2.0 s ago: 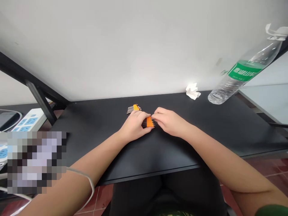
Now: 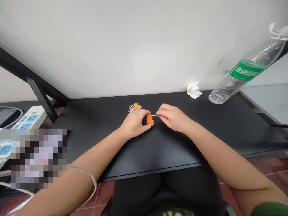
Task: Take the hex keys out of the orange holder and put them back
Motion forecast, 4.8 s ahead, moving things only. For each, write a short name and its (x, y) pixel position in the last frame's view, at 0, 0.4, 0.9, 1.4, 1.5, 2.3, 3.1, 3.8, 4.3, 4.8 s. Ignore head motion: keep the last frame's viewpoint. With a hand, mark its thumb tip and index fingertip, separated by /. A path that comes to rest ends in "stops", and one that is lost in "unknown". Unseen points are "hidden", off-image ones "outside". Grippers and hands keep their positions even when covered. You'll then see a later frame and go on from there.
orange hex key holder: (149, 119) (151, 120) (152, 121) (150, 119) (149, 118) (150, 119) (153, 121) (162, 107) (164, 103) (166, 104)
orange hex key holder: (137, 106) (137, 106) (137, 106) (137, 106) (137, 106) (137, 106) (137, 106) (136, 106) (138, 111) (146, 116)
tiny silver hex key: hidden hidden hidden (168, 113) (168, 114) (154, 116) (154, 116) hidden hidden hidden
left hand: (151, 124)/(150, 115) (152, 125)/(151, 115) (155, 127)/(154, 116) (152, 124)/(151, 114) (151, 123)/(150, 113) (152, 124)/(151, 114) (155, 126)/(153, 115) (139, 111)/(136, 99) (142, 114)/(138, 109) (147, 118)/(149, 112)
right hand: (160, 115)/(157, 120) (161, 116)/(158, 120) (154, 118)/(156, 118) (168, 115)/(170, 114) (169, 116)/(171, 115) (160, 116)/(159, 119) (153, 115)/(157, 115) (163, 109)/(160, 108) (159, 111)/(159, 106) (150, 115)/(152, 118)

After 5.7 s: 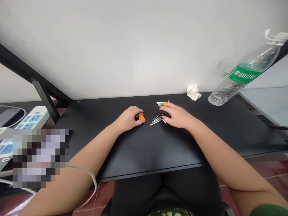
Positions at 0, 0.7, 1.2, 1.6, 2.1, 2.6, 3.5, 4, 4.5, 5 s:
orange hex key holder: (141, 117) (141, 117) (143, 116) (144, 116) (151, 119) (152, 119) (143, 115) stops
left hand: (144, 121)/(144, 113) (144, 121)/(144, 112) (146, 121)/(146, 108) (146, 121)/(146, 108) (151, 124)/(154, 111) (152, 124)/(152, 115) (145, 120)/(142, 108) (146, 121)/(143, 107) stops
right hand: (164, 116)/(160, 111) (162, 122)/(161, 120) (162, 124)/(161, 125) (164, 120)/(163, 124) (152, 117)/(153, 116) (157, 117)/(157, 118) (168, 118)/(168, 119) (166, 113)/(163, 116) (160, 127)/(162, 124) (164, 119)/(165, 122)

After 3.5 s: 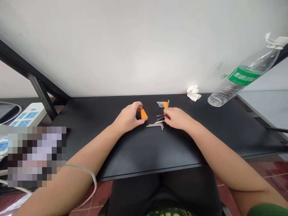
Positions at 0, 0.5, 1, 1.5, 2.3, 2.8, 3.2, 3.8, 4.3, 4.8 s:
orange hex key holder: (144, 114) (144, 115) (144, 114) (144, 114) (151, 116) (146, 115) (143, 112) (146, 116) (145, 114) (144, 115)
largest silver hex key: (155, 125) (155, 125) (155, 125) (155, 125) (155, 125) (153, 127) (152, 129) (154, 118) (149, 119) (148, 119)
left hand: (146, 119)/(142, 107) (146, 120)/(144, 106) (146, 119)/(145, 104) (146, 119)/(145, 104) (152, 122)/(150, 110) (148, 120)/(149, 108) (145, 116)/(145, 106) (148, 121)/(147, 109) (146, 119)/(146, 108) (146, 118)/(145, 108)
right hand: (168, 118)/(168, 119) (166, 113)/(163, 116) (161, 126)/(162, 124) (164, 119)/(165, 122) (153, 115)/(152, 113) (155, 124)/(158, 125) (160, 129)/(161, 132) (162, 118)/(157, 121) (160, 123)/(160, 125) (163, 123)/(162, 125)

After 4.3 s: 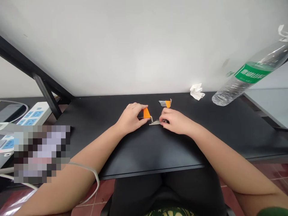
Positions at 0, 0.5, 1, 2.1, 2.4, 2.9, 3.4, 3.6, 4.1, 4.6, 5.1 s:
orange hex key holder: (147, 113) (146, 114) (148, 116) (147, 115) (145, 115) (147, 116) (151, 118) (149, 116) (147, 116) (147, 117) (149, 118)
largest silver hex key: (150, 118) (149, 118) (152, 121) (151, 120) (149, 119) (151, 120) (154, 123) (153, 121) hidden hidden hidden
large silver hex key: (156, 124) (157, 122) (156, 117) (151, 117) (150, 117) hidden hidden hidden hidden hidden hidden
medium silver hex key: (158, 122) (158, 122) (158, 122) (158, 122) (158, 126) (154, 118) (154, 118) (153, 118) hidden hidden hidden
left hand: (148, 118)/(147, 108) (147, 118)/(146, 107) (150, 121)/(150, 111) (146, 119)/(148, 110) (145, 119)/(146, 111) (147, 120)/(148, 111) (151, 121)/(154, 113) (149, 121)/(150, 110) (146, 119)/(149, 110) (147, 120)/(150, 112) (149, 121)/(152, 112)
right hand: (162, 123)/(161, 124) (165, 122)/(164, 124) (161, 118)/(159, 120) (164, 123)/(164, 125) (165, 126)/(166, 129) (162, 123)/(160, 123) (153, 115)/(156, 118) (153, 118)/(155, 118) (163, 120)/(163, 123) stops

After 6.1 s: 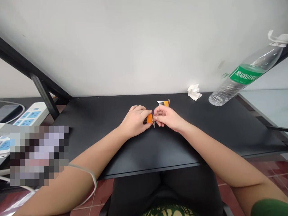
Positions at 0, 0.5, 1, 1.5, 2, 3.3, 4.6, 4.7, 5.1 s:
left hand: (150, 122)/(152, 114) (146, 119)/(148, 111) (144, 118)/(148, 110) (147, 119)/(151, 111) (147, 119)/(151, 111) (150, 121)/(153, 113) (145, 119)/(149, 110) (145, 119)/(149, 111) (148, 121)/(151, 113)
right hand: (153, 119)/(156, 116) (164, 119)/(164, 123) (160, 126)/(161, 128) (160, 123)/(158, 119) (161, 123)/(159, 120) (155, 118)/(156, 120) (165, 119)/(164, 122) (164, 118)/(164, 120) (161, 119)/(159, 120)

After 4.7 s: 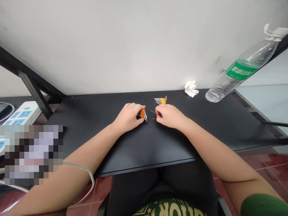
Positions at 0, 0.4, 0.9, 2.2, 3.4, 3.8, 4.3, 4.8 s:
orange hex key holder: (143, 113) (145, 115) (145, 116) (145, 113) (146, 115) (148, 116) (146, 115) (144, 113)
tiny silver hex key: (155, 119) (155, 119) (155, 119) (155, 119) (152, 112) (152, 112) (150, 111) hidden
left hand: (142, 117)/(146, 109) (144, 119)/(148, 111) (144, 119)/(147, 112) (145, 117)/(148, 108) (145, 118)/(150, 110) (148, 119)/(153, 113) (147, 118)/(149, 110) (144, 117)/(144, 109)
right hand: (160, 116)/(160, 118) (157, 116)/(155, 118) (155, 116)/(154, 117) (154, 117)/(157, 117) (154, 114)/(157, 115) (150, 110)/(154, 112) (148, 109)/(153, 113) (148, 119)/(148, 114)

